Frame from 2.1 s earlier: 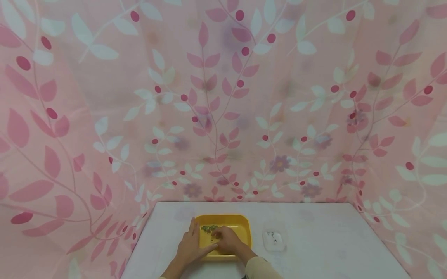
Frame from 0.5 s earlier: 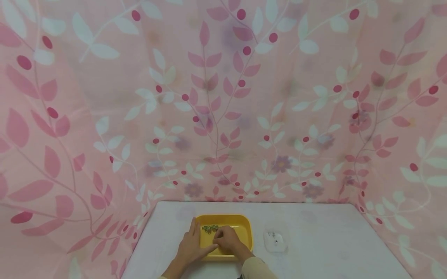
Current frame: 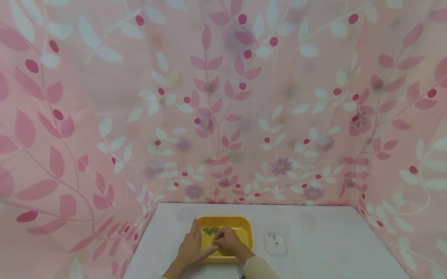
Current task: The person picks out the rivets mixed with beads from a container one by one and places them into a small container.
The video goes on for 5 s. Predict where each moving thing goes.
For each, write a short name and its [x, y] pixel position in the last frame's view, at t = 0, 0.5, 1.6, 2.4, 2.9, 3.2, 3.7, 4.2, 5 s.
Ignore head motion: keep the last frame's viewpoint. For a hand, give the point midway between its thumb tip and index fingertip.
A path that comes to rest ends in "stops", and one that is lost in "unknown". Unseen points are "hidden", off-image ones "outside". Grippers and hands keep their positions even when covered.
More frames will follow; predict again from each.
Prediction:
small metal rivet: [214, 242] [212, 238] [221, 232] [235, 230] [244, 230] [250, 231] [255, 227] [266, 228] [274, 230]
right hand: [211, 245] [210, 241] [220, 234] [233, 232] [241, 232] [247, 233] [254, 228] [265, 229] [273, 230]

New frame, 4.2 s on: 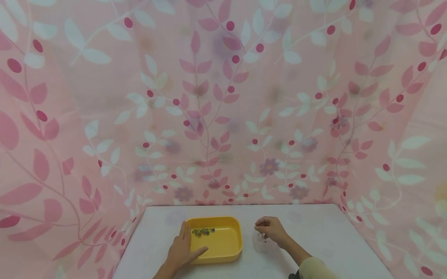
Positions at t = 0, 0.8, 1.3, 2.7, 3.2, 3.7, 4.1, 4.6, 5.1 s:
right hand: [254, 228] [262, 229] [261, 230] [262, 228] [260, 224] [238, 216] [225, 218] [219, 220] [212, 223]

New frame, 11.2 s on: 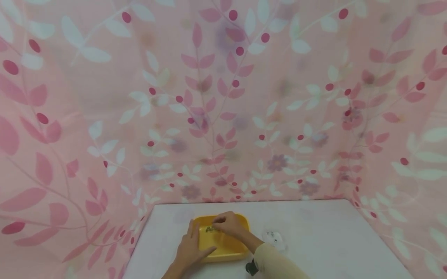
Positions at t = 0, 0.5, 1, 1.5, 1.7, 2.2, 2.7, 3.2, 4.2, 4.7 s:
small metal rivet: [212, 224] [227, 217] [242, 217] [252, 217] [259, 217] [272, 219] [276, 223] stops
right hand: [211, 226] [224, 219] [240, 219] [251, 219] [257, 218] [271, 220] [275, 224] stops

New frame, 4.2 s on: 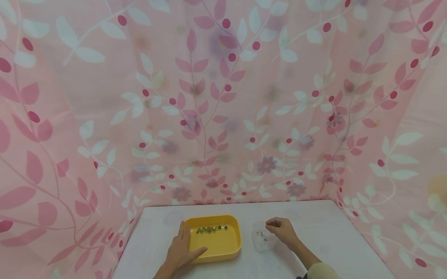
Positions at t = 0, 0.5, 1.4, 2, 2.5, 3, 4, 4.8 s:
right hand: [265, 226] [265, 227] [265, 227] [263, 220] [254, 220] [249, 220] [239, 224] [227, 228]

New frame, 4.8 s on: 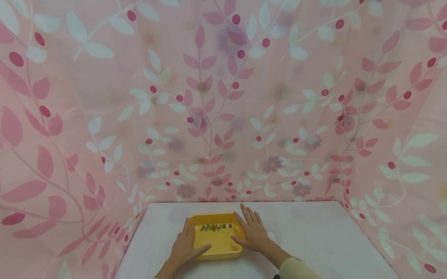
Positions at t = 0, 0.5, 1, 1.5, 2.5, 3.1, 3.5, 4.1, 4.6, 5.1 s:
right hand: [231, 226] [223, 228] [215, 230] [208, 232] [196, 236] [196, 239] [199, 237] [201, 236] [201, 235] [204, 226]

